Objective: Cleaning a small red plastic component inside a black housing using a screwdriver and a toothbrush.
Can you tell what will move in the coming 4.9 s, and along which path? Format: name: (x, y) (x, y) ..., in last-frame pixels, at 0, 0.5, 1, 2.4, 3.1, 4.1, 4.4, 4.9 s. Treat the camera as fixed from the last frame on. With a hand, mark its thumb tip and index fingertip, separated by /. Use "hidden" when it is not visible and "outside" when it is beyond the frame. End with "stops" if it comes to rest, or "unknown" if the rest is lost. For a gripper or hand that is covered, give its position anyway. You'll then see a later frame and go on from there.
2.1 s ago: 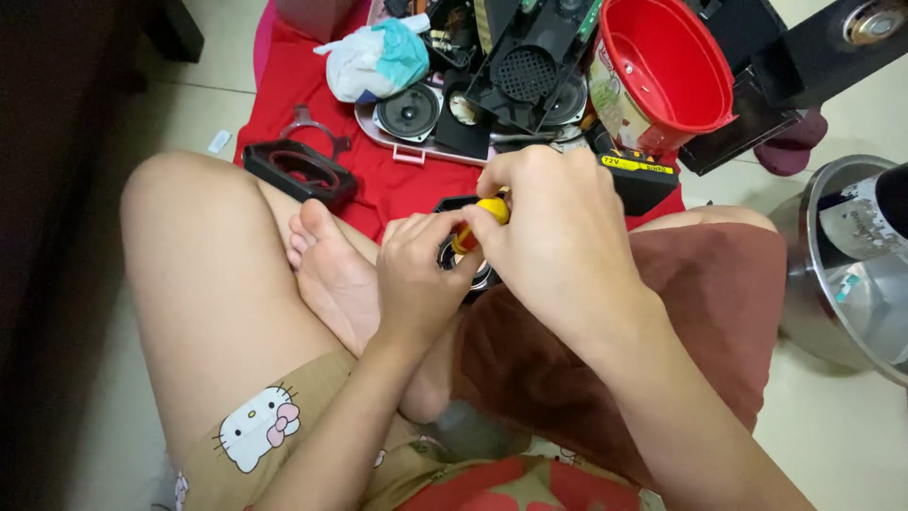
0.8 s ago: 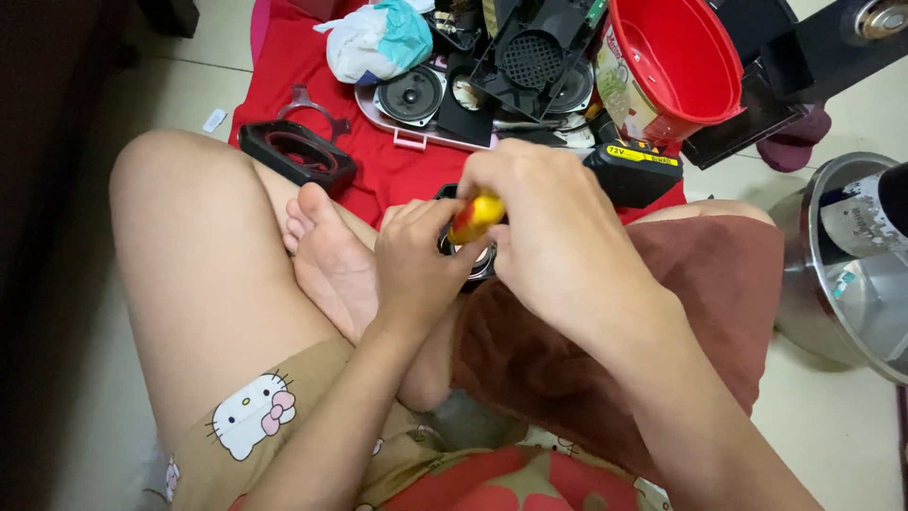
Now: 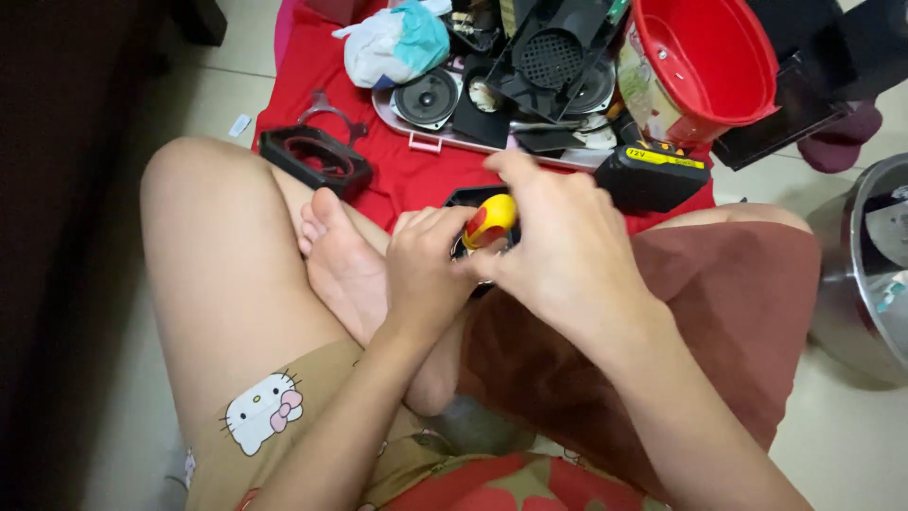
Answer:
yellow and red screwdriver: (480, 231) (489, 221) (490, 223) (579, 229) (524, 236) (613, 230) (587, 232) (519, 199)
left hand: (499, 246)/(477, 221) (482, 245)/(481, 226) (480, 243)/(476, 218) (457, 275)/(440, 244) (476, 286)/(455, 232) (475, 257)/(474, 249) (495, 243)/(490, 229) (428, 246)/(409, 252)
right hand: (480, 273)/(497, 165) (459, 226)/(488, 195) (483, 243)/(505, 175) (521, 231)/(531, 227) (490, 245)/(497, 238) (574, 217)/(580, 221) (553, 218)/(556, 228) (495, 198)/(505, 209)

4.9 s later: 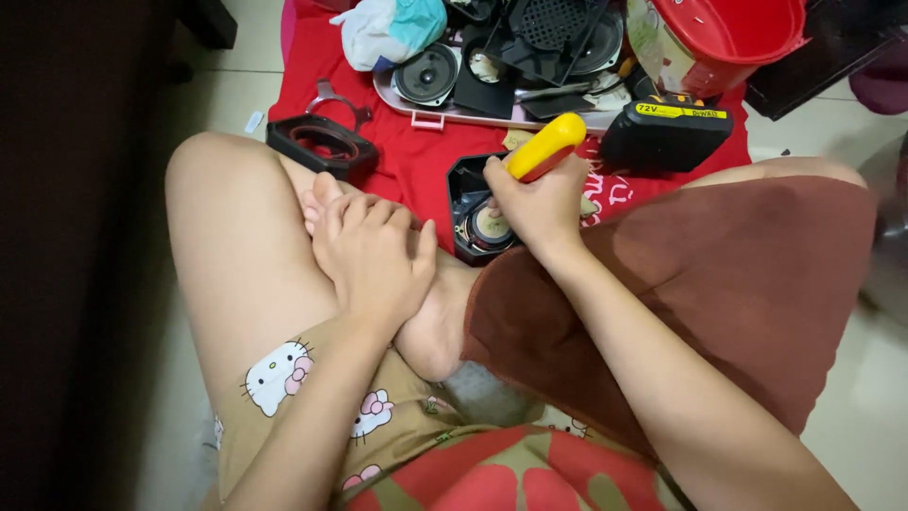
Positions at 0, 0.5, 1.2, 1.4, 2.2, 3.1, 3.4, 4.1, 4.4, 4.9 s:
yellow and red screwdriver: (521, 166) (513, 176) (526, 172) (532, 173) (523, 174) (560, 174) (585, 175) (680, 171) stops
black housing with speaker driver: (485, 209) (485, 209) (485, 209) (485, 209) (485, 209) (485, 209) (485, 209) (485, 209) (515, 201) (518, 201)
left hand: (432, 221)/(415, 228) (433, 217)/(420, 229) (431, 218)/(418, 230) (432, 219)/(419, 231) (431, 220)/(418, 231) (432, 221)/(418, 230) (434, 221)/(419, 227) (489, 223)/(496, 184) (487, 216)/(492, 204) (488, 209)/(492, 201)
right hand: (496, 168)/(507, 178) (483, 180)/(488, 192) (497, 176)/(503, 180) (503, 173)/(507, 179) (492, 178)/(497, 188) (526, 169)/(524, 182) (546, 170)/(546, 185) (653, 143)/(652, 167) (658, 139)/(662, 157) (649, 141)/(653, 156)

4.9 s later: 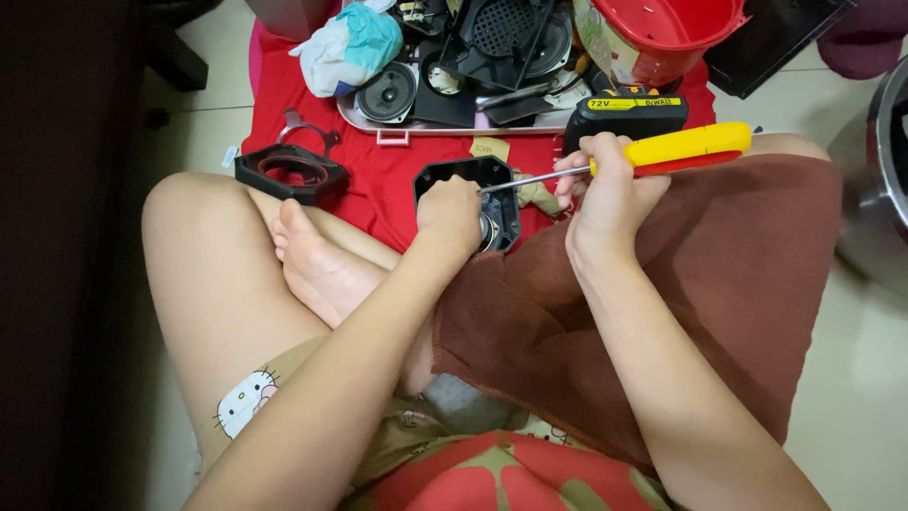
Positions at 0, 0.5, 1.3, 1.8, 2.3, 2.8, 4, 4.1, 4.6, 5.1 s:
yellow and red screwdriver: (624, 159) (621, 157) (604, 166) (494, 208) (429, 273) (418, 280) (415, 284) (416, 282) (420, 283) (425, 283)
black housing with speaker driver: (485, 206) (485, 207) (484, 210) (458, 199) stops
left hand: (458, 217)/(462, 208) (457, 218)/(463, 208) (457, 211)/(461, 210) (415, 184)/(424, 187) (415, 193)/(434, 194) (441, 200)/(448, 198) (463, 249)/(465, 228) (465, 250)/(467, 229) stops
right hand: (588, 136)/(593, 151) (584, 138)/(592, 150) (592, 136)/(589, 163) (470, 197)/(479, 232) (418, 268)/(424, 287) (418, 306)/(442, 335) (473, 204)/(466, 241) (472, 202)/(463, 240) (474, 201)/(470, 239) (475, 200)/(477, 242)

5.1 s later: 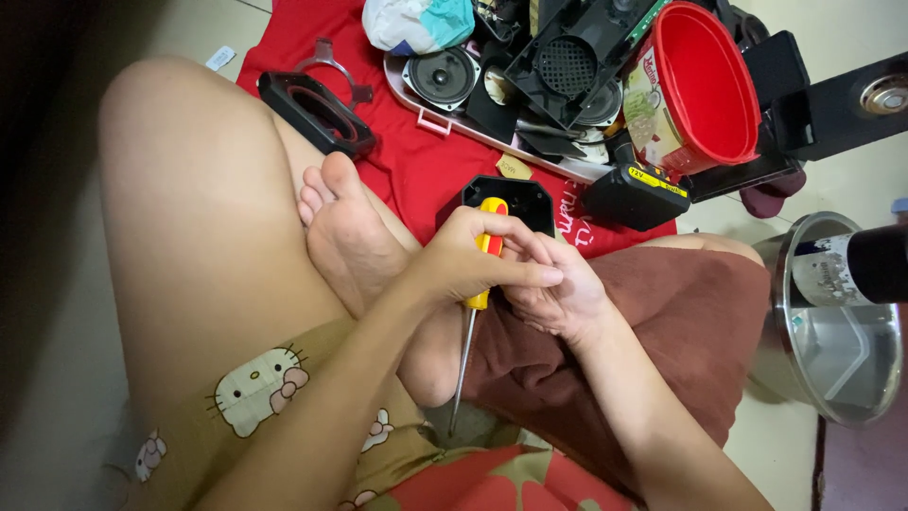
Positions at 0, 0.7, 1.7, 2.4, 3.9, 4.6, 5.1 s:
yellow and red screwdriver: (477, 297) (477, 296) (474, 299) (467, 298) (515, 339) (542, 284) (645, 271)
black housing with speaker driver: (511, 212) (511, 212) (511, 212) (511, 212) (494, 242) (489, 238) (502, 236)
left hand: (544, 285)/(540, 259) (544, 280)/(539, 254) (536, 243)/(528, 244) (528, 245)/(519, 241) (496, 196)/(458, 188) (442, 243)/(416, 265) (456, 237)/(430, 253)
right hand: (530, 229)/(525, 271) (524, 230)/(527, 267) (625, 249)/(600, 243) (654, 234)/(659, 217) (544, 276)/(525, 282) (610, 249)/(567, 245) (722, 281)/(712, 282)

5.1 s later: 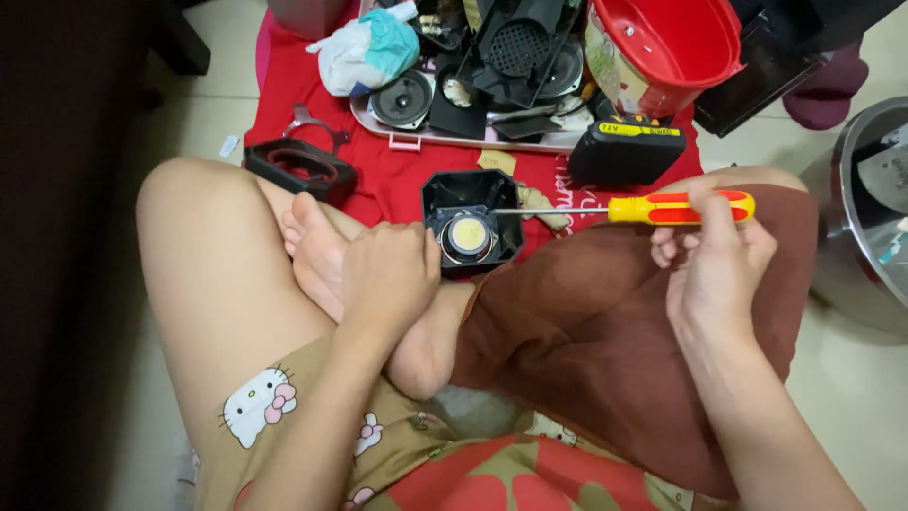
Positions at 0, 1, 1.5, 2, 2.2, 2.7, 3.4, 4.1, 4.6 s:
yellow and red screwdriver: (624, 210) (495, 251) (503, 245) (482, 225) (435, 194) (420, 159) (418, 184) (418, 201) (414, 188)
black housing with speaker driver: (472, 221) (466, 218) (467, 218) (464, 218) (444, 236) (452, 230) (447, 225) (439, 229) (425, 240)
left hand: (428, 235)/(413, 256) (433, 238)/(419, 255) (434, 238)/(420, 256) (432, 239)/(418, 258) (429, 244)/(419, 258) (431, 243)/(415, 236) (449, 235)/(420, 212) (430, 215)/(405, 173) (409, 198)/(408, 179)
right hand: (707, 194)/(699, 199) (510, 250)/(522, 240) (526, 237)/(533, 235) (482, 218)/(498, 213) (414, 213)/(433, 197) (404, 171)/(445, 158) (406, 221)/(418, 196) (427, 217)/(415, 209) (410, 207)/(441, 182)

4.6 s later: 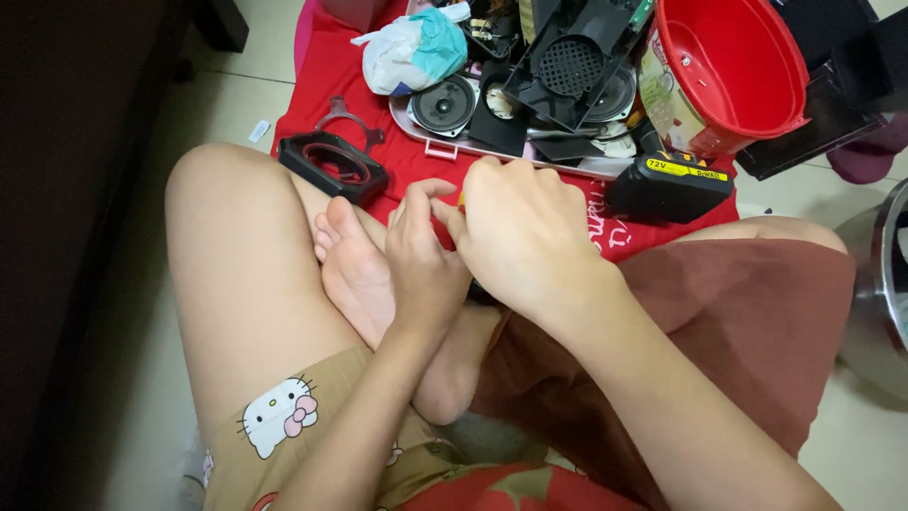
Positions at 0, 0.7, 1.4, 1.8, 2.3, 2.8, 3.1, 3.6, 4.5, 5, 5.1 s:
yellow and red screwdriver: (461, 207) (474, 215) (467, 226) (478, 209) (471, 229) (485, 216) (474, 225) (487, 211) (492, 220) (490, 226) (494, 214)
left hand: (452, 215)/(456, 198) (476, 225)/(470, 204) (480, 238)/(471, 220) (477, 230)/(473, 214) (487, 243)/(476, 223) (486, 234)/(473, 227) (493, 241)/(476, 234) (482, 235)/(470, 218) (495, 237)/(482, 222) (488, 237)/(482, 213) (493, 237)/(478, 216)
right hand: (455, 227)/(489, 204) (456, 227)/(467, 183) (482, 249)/(469, 195) (456, 206)/(512, 221) (496, 269)/(474, 229) (476, 219)/(529, 221) (485, 231)/(488, 230) (474, 202)/(509, 189) (480, 208)/(527, 201) (485, 243)/(474, 198) (468, 215)/(494, 186)

